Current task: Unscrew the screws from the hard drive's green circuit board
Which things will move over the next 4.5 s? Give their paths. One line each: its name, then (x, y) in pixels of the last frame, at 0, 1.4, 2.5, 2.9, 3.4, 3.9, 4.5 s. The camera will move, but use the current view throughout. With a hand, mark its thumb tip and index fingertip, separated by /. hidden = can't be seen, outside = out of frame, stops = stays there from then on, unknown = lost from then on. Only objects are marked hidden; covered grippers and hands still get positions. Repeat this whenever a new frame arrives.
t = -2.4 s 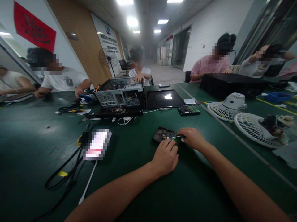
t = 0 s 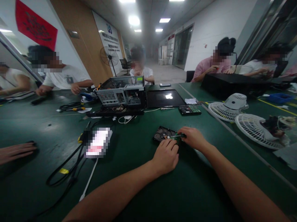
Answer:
green-handled screwdriver: (181, 136) (189, 124) (186, 125) (185, 126) (184, 126) stops
left hand: (179, 155)/(180, 147) (176, 154)/(180, 147) (176, 153)/(180, 148) (176, 151)/(179, 147) (175, 147)/(178, 146) (177, 151)/(177, 145) (174, 150)/(178, 145)
right hand: (183, 136)/(178, 134) (188, 123)/(193, 113) (185, 125)/(189, 113) stops

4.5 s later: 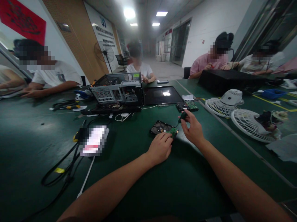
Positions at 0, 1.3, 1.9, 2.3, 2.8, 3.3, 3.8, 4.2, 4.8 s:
right hand: (182, 121)/(185, 110) (181, 122)/(184, 112) (181, 121)/(187, 112) (182, 121)/(187, 113) (181, 121)/(187, 115) stops

